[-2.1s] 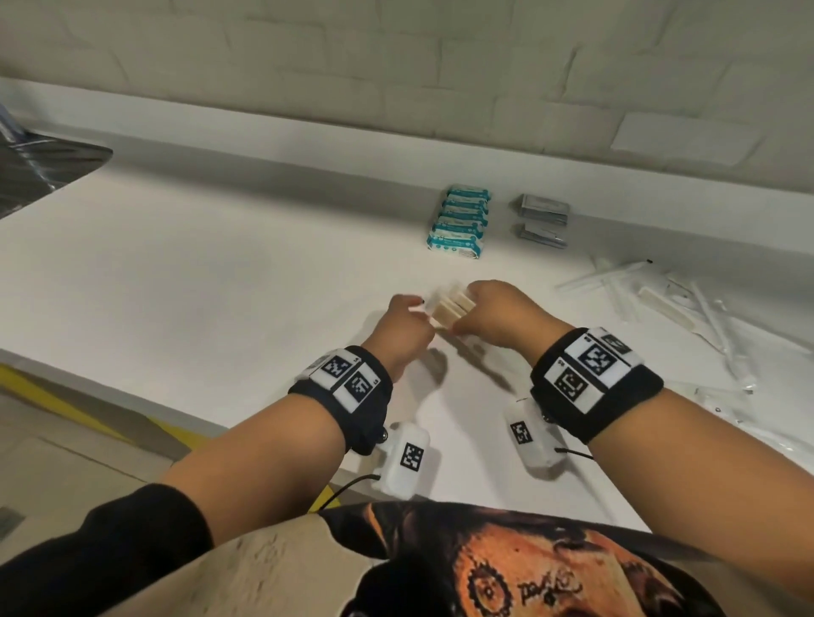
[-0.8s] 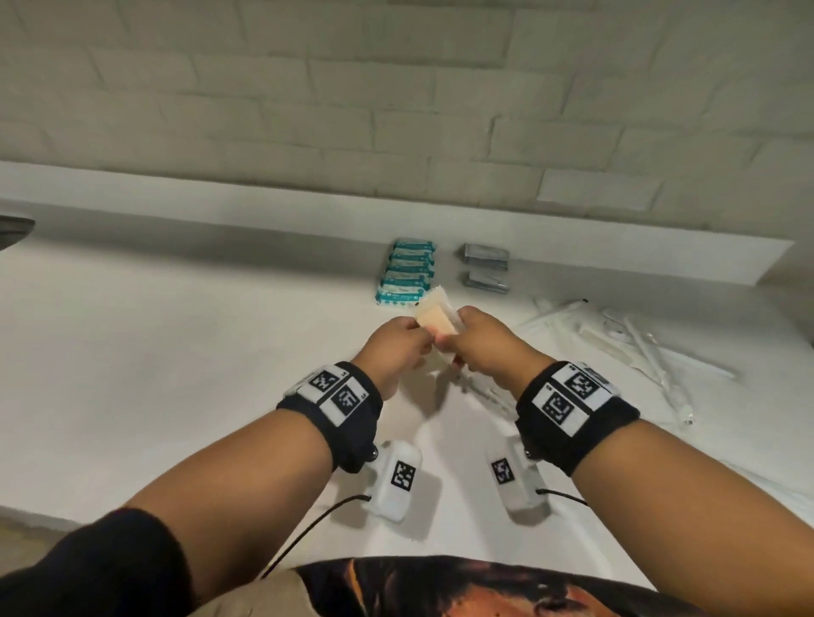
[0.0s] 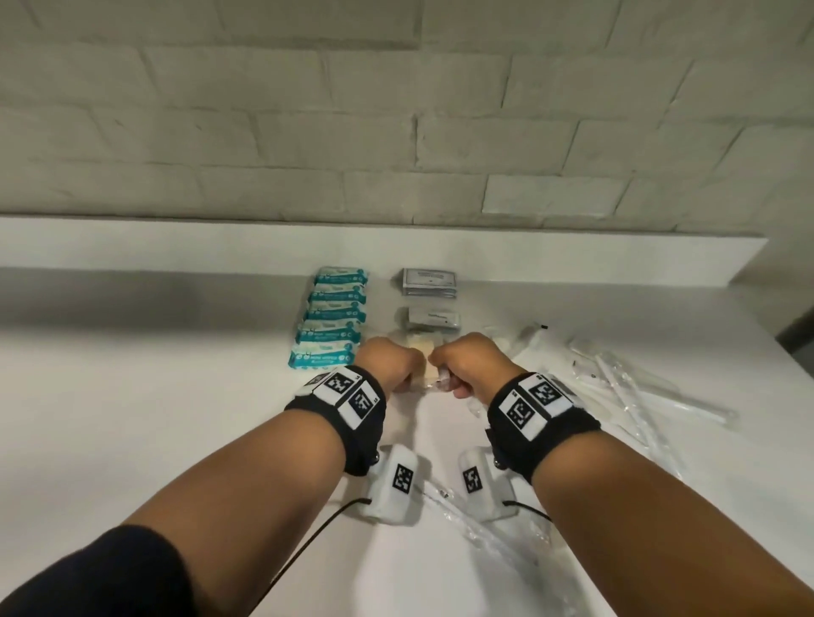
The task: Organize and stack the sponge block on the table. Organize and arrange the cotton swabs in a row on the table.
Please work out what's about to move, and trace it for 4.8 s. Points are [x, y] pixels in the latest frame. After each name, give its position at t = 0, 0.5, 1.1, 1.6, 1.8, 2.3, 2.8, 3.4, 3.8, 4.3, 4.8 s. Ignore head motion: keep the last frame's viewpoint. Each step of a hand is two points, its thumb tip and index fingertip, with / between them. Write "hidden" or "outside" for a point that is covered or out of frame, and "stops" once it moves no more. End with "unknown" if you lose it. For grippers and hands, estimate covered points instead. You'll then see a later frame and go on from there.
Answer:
wrapped white swab stick: hidden hidden hidden hidden hidden hidden hidden hidden hidden [578, 401] [548, 353]
left hand: [425, 369]/[420, 375] [402, 353]/[396, 347] [430, 530]/[444, 529] [554, 469]/[532, 483] [607, 428]/[585, 448] [635, 409]/[629, 380] [528, 393]/[510, 397] [593, 491]/[592, 495] [549, 447]/[537, 456] [584, 432]/[580, 440] [531, 367]/[546, 356]
right hand: [433, 362]/[435, 369] [496, 332]/[485, 322] [560, 446]/[559, 448] [683, 454]/[716, 464] [693, 482]/[697, 466] [811, 453]/[802, 446] [664, 403]/[639, 378] outside/[803, 603] outside [696, 438]/[678, 418] [600, 370]/[567, 365]

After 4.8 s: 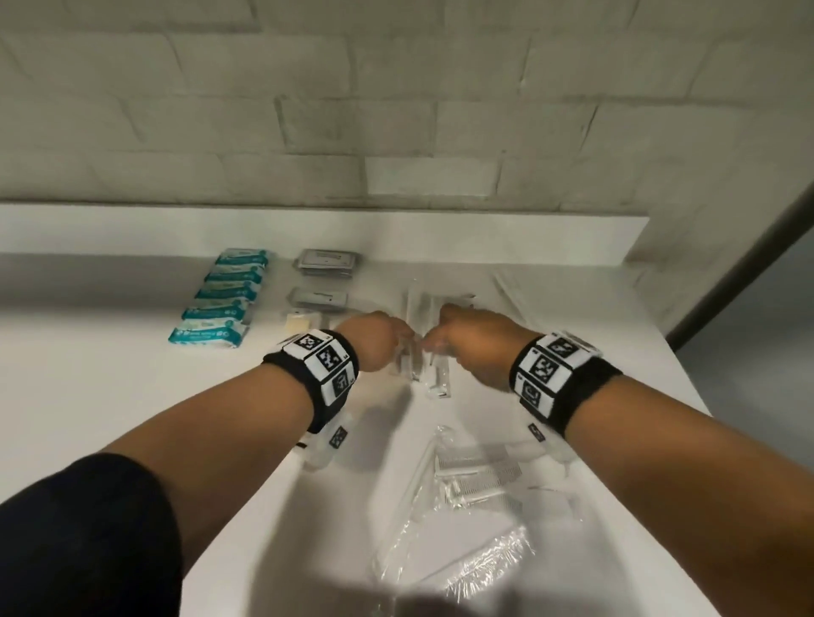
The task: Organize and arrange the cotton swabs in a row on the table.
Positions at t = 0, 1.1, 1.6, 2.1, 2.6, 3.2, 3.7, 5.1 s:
wrapped white swab stick: [411, 328] [418, 367] [397, 356] [387, 308] [389, 296] [386, 287] stops
wrapped white swab stick: hidden [444, 314] [426, 292] [433, 311] [404, 296] [402, 282] stops
wrapped white swab stick: hidden hidden hidden hidden hidden hidden [451, 315] [425, 288]
left hand: [386, 340]/[412, 330] [395, 398]/[422, 379] [390, 396]/[405, 367] [384, 346]/[394, 324] [403, 347]/[401, 313] [420, 349]/[424, 312] [418, 353]/[416, 313] [427, 345]/[438, 309]
right hand: [452, 343]/[427, 339] [480, 356]/[470, 330] [456, 331]/[442, 314] [464, 324]/[461, 298] [408, 340]/[409, 320] [503, 321]/[498, 320] [465, 323]/[460, 323] [471, 322]/[466, 310]

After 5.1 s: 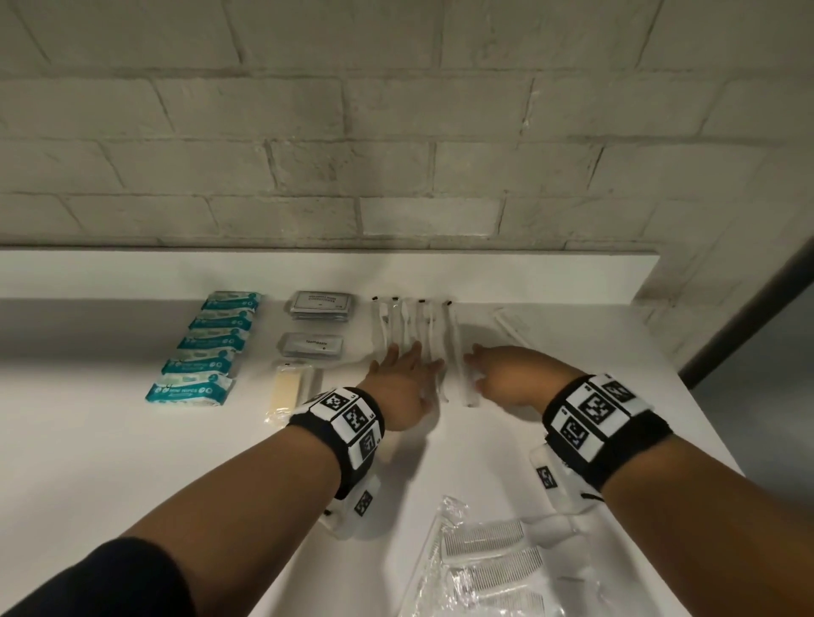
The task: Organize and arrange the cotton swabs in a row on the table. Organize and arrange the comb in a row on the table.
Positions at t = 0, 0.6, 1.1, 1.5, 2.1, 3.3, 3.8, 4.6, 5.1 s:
wrapped white swab stick: [383, 343] [383, 343] [383, 343] [383, 343] [383, 343] [392, 330] [398, 344] stops
wrapped white swab stick: [458, 352] [445, 351] [441, 344] stops
wrapped white swab stick: [513, 333] [513, 333] [496, 354] [482, 370] [474, 363] [462, 350] [462, 347] stops
left hand: [428, 399]/[439, 357] [424, 406]/[440, 364] [440, 404]/[447, 356] [441, 403]/[447, 355] [431, 408]/[446, 360] [442, 369]/[405, 319] [458, 394]/[456, 347] [418, 580]/[405, 528] [348, 564]/[351, 540]
right hand: [477, 375]/[470, 358] [465, 362]/[461, 355] [493, 335]/[492, 319] [493, 355]/[479, 359] [479, 360]/[477, 348] [474, 356]/[471, 319] [480, 389]/[461, 361] [519, 533]/[520, 513] [554, 576]/[544, 581]

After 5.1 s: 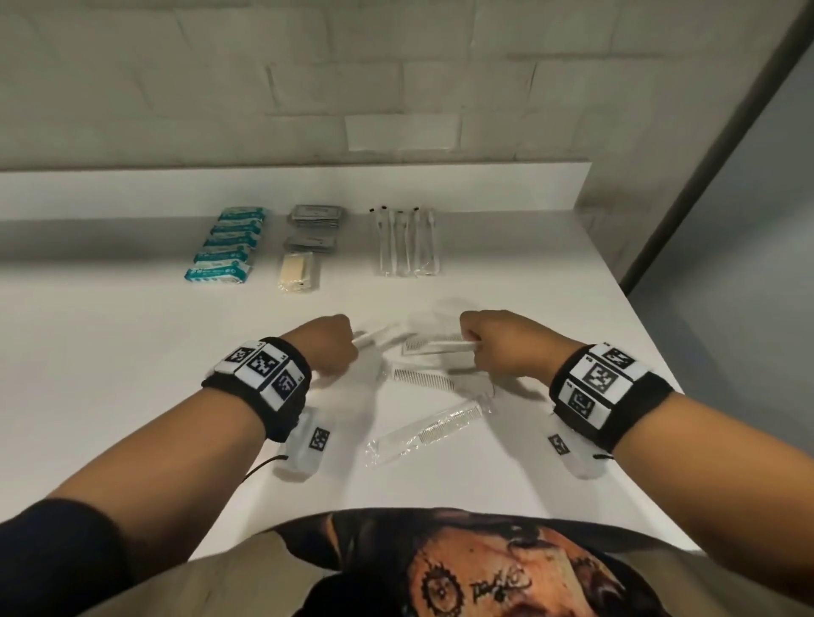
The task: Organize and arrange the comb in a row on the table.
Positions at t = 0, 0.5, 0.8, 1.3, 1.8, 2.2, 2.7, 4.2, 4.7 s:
white comb in clear wrapper: [378, 336] [423, 324] [406, 328] [401, 328] [459, 283] [518, 280] [471, 262] hidden hidden
white comb in clear wrapper: hidden hidden hidden hidden [489, 262] [564, 251] [526, 249] [502, 246] [502, 246]
white comb in clear wrapper: hidden hidden hidden hidden hidden hidden hidden [528, 298] [537, 254]
left hand: [345, 354]/[346, 346] [423, 356]/[401, 337] [400, 357]/[375, 348] [395, 351]/[370, 349] [484, 292]/[465, 294] [530, 265]/[533, 275] [486, 240]/[472, 221] [484, 268]/[476, 250] [490, 258]/[481, 244]
right hand: [482, 351]/[474, 350] [469, 434]/[460, 410] [454, 399]/[446, 366] [453, 390]/[456, 367] [529, 255]/[531, 266] [562, 233]/[570, 230] [562, 268]/[530, 254] [525, 292]/[528, 277] [548, 256]/[543, 245]

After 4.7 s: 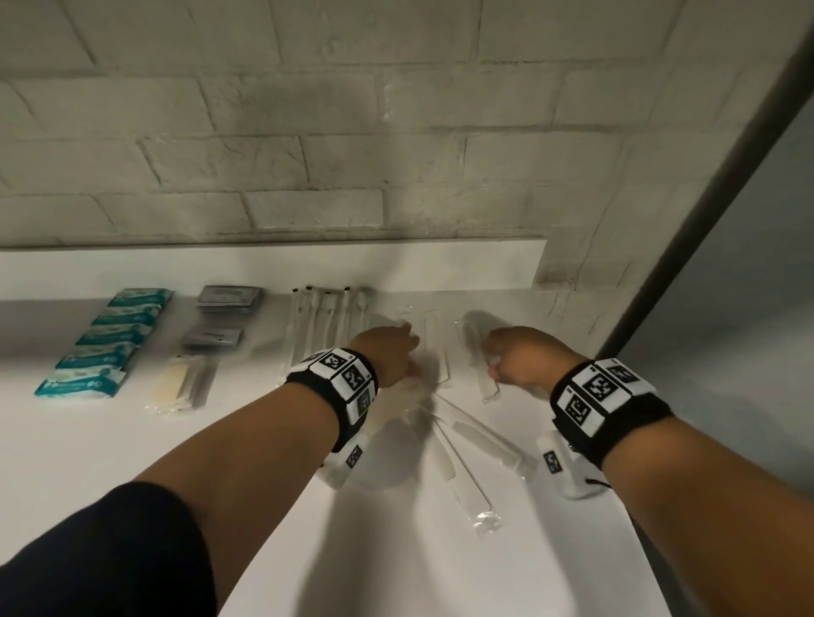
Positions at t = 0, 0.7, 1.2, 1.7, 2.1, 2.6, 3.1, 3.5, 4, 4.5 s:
white comb in clear wrapper: [480, 356] [460, 348] [473, 330] stops
white comb in clear wrapper: [481, 436] [481, 436] [482, 439] [500, 363] [495, 355] [496, 354] [493, 346] [493, 346] [492, 328] [495, 330]
white comb in clear wrapper: [460, 475] [460, 475] [460, 475] [460, 475] [460, 475] [460, 475] [466, 482] [507, 418] [529, 352] [529, 349]
left hand: [420, 365]/[414, 341] [436, 364]/[431, 347] [438, 366]/[439, 342] [467, 370]/[464, 340] [474, 370]/[467, 345] [471, 370]/[464, 350] [473, 370]/[465, 347] [466, 349]/[463, 353] [503, 369]/[493, 345] [504, 370]/[495, 343]
right hand: [488, 367]/[486, 346] [469, 377]/[462, 335] [456, 431]/[455, 419] [531, 370]/[500, 351] [504, 375]/[491, 347] [502, 376]/[493, 353] [432, 471]/[453, 428] [497, 418]/[516, 415] [538, 376]/[522, 339] [541, 372]/[525, 330]

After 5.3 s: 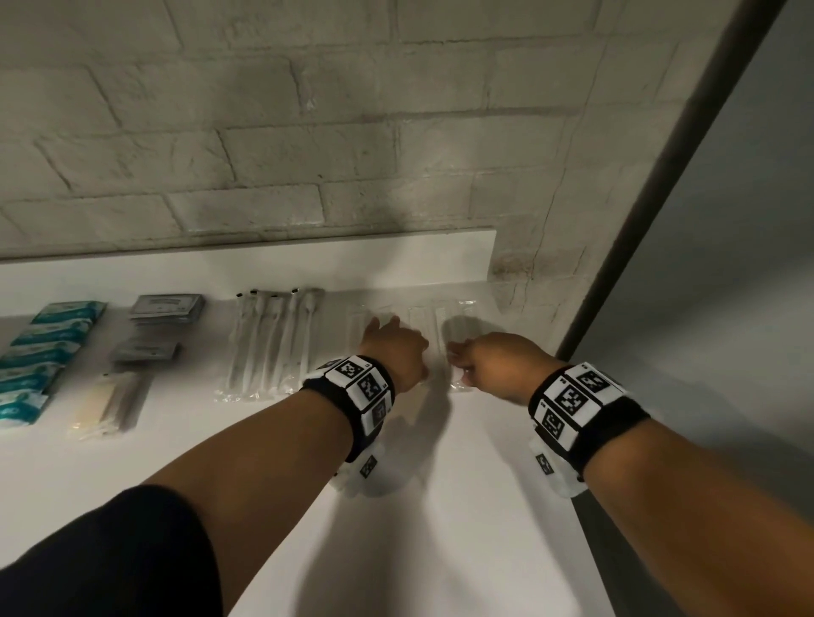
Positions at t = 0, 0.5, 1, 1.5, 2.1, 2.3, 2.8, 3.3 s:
white comb in clear wrapper: [421, 324] [421, 324] [421, 324] [421, 324] [407, 334] stops
left hand: [428, 365]/[427, 341] [384, 365]/[388, 344] [366, 369]/[375, 329] [350, 379]/[359, 346] [367, 391]/[395, 357] [379, 389]/[404, 350] [400, 393]/[431, 359] [431, 396]/[460, 362]
right hand: [466, 375]/[450, 358] [434, 388]/[420, 357] [421, 388]/[411, 352] [389, 399]/[380, 367] [431, 387]/[416, 362] [442, 383]/[430, 356] [464, 386]/[455, 350] [487, 383]/[481, 347]

